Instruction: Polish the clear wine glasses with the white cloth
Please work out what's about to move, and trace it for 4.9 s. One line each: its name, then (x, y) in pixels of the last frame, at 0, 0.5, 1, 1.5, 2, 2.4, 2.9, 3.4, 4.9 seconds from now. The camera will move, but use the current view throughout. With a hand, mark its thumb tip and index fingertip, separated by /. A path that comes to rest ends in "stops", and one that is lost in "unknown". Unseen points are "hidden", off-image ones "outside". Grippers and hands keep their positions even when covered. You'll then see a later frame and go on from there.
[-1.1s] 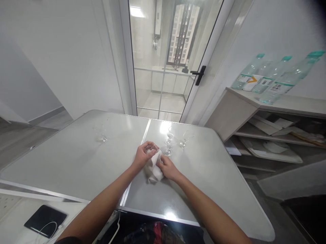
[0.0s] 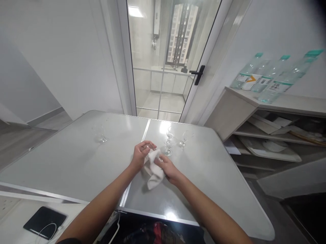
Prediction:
white cloth: (154, 171) (155, 165) (158, 167) (155, 178) (160, 183) (176, 176) (175, 174) (174, 175) (149, 170)
clear wine glass: (149, 156) (150, 155) (151, 155) (150, 154) (165, 157) (192, 154) (188, 149) stops
left hand: (152, 149)/(152, 145) (156, 159)/(151, 147) (158, 159)/(154, 149) (158, 152)/(154, 145) (163, 166)/(158, 144) (156, 152)/(158, 150) (157, 152)/(159, 151) (157, 151)/(158, 152) (129, 136)/(130, 133)
right hand: (153, 158)/(152, 160) (156, 157)/(155, 156) (158, 158)/(159, 166) (160, 174)/(152, 162) (165, 177)/(160, 171) (184, 171)/(181, 167) (183, 167)/(184, 154) (181, 169)/(178, 171) (155, 174)/(158, 174)

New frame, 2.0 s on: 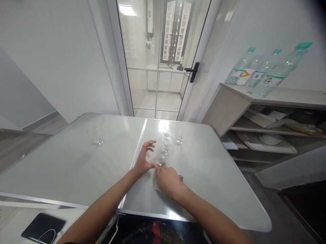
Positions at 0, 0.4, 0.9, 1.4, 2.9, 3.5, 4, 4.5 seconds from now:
white cloth: (158, 183) (174, 175) (173, 173) (171, 174) (146, 171) (147, 176) (147, 174) (155, 157)
clear wine glass: (161, 157) (189, 153) (184, 147) (183, 149) stops
clear wine glass: (97, 138) (97, 138) (97, 138) (97, 138) (97, 138) (97, 138) (95, 144) (132, 157)
left hand: (159, 166)/(154, 144) (152, 152)/(155, 150) (153, 152)/(155, 151) (154, 151)/(155, 152) (124, 138)/(125, 135) (105, 135)/(90, 132) (103, 137)/(97, 133) (139, 151)/(143, 147)
right hand: (163, 176)/(158, 171) (181, 170)/(179, 166) (181, 166)/(181, 153) (179, 168)/(175, 169) (152, 175)/(155, 174) (153, 174)/(155, 174) (150, 171)/(151, 170) (157, 156)/(155, 150)

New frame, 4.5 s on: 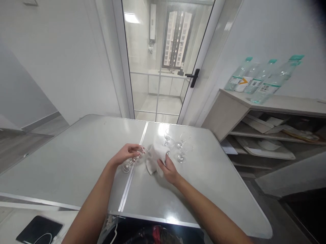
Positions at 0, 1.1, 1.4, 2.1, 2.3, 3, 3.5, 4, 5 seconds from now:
white cloth: (156, 159) (156, 161) (154, 166) (149, 172) (151, 166) (159, 160) (159, 162) (168, 153) (173, 152)
clear wine glass: (133, 159) (144, 162) (149, 158) (147, 158) (147, 159) (151, 154) (153, 152) (159, 149) (161, 150)
left hand: (141, 153)/(144, 149) (138, 145)/(150, 151) (132, 149)/(136, 153) (132, 141)/(128, 151) (133, 141)/(129, 150) (143, 145)/(139, 152) (142, 146)/(138, 152) (151, 153)/(144, 153) (151, 153)/(151, 155)
right hand: (158, 159)/(156, 152) (152, 169)/(153, 170) (154, 159)/(154, 159) (151, 173)/(146, 163) (151, 173)/(146, 168) (156, 162)/(153, 162) (161, 156)/(157, 155) (165, 152)/(164, 152) (171, 157)/(168, 151)

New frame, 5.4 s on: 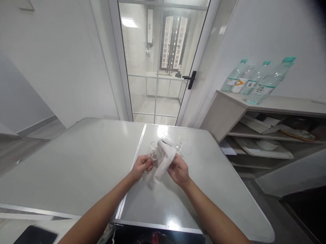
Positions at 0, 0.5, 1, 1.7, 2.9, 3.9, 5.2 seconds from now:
white cloth: (165, 159) (162, 158) (160, 161) (160, 160) (151, 168) (157, 184) (197, 202)
clear wine glass: (154, 156) (157, 157) (160, 157) (163, 150) (146, 163) (151, 170) (179, 167)
left hand: (151, 160)/(152, 166) (157, 169)/(157, 169) (157, 170)/(159, 171) (153, 160)/(152, 161) (147, 155)/(146, 153) (156, 167)/(157, 163) (174, 153)/(177, 148)
right hand: (171, 156)/(163, 152) (160, 158)/(165, 152) (156, 161)/(160, 155) (160, 155)/(161, 152) (147, 170)/(146, 170) (152, 166)/(152, 170) (182, 195)/(173, 174)

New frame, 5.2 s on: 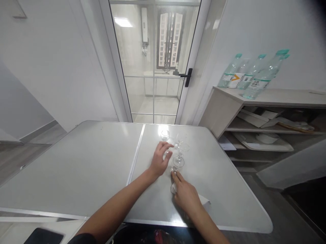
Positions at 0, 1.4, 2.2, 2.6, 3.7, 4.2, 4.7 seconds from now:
white cloth: (196, 198) (210, 204) (209, 202) (209, 202) (207, 206) (206, 205) (205, 203)
left hand: (172, 151)/(174, 146) (139, 163)/(134, 172) stops
right hand: (181, 192)/(172, 172) (201, 205)/(200, 212) unknown

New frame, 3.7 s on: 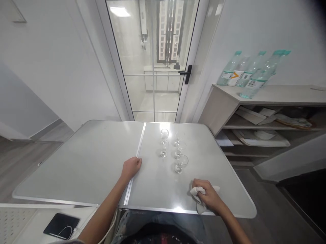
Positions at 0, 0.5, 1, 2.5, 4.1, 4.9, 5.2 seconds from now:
white cloth: (201, 197) (199, 195) (199, 194) (198, 191) stops
clear wine glass: (164, 149) (164, 149) (164, 149) (164, 149) (102, 144) (106, 144) (106, 144)
clear wine glass: (165, 137) (165, 137) (165, 137) (165, 137) (93, 144) (99, 143) (99, 143)
left hand: (140, 159)/(137, 167) (140, 160)/(137, 167) (140, 160)/(137, 167) (163, 140)/(173, 140) (106, 130)/(108, 127) (180, 153)/(180, 151) (179, 151)/(180, 150)
right hand: (198, 193)/(198, 194) (196, 189)/(197, 193) (197, 189)/(197, 192) (195, 187)/(195, 190) stops

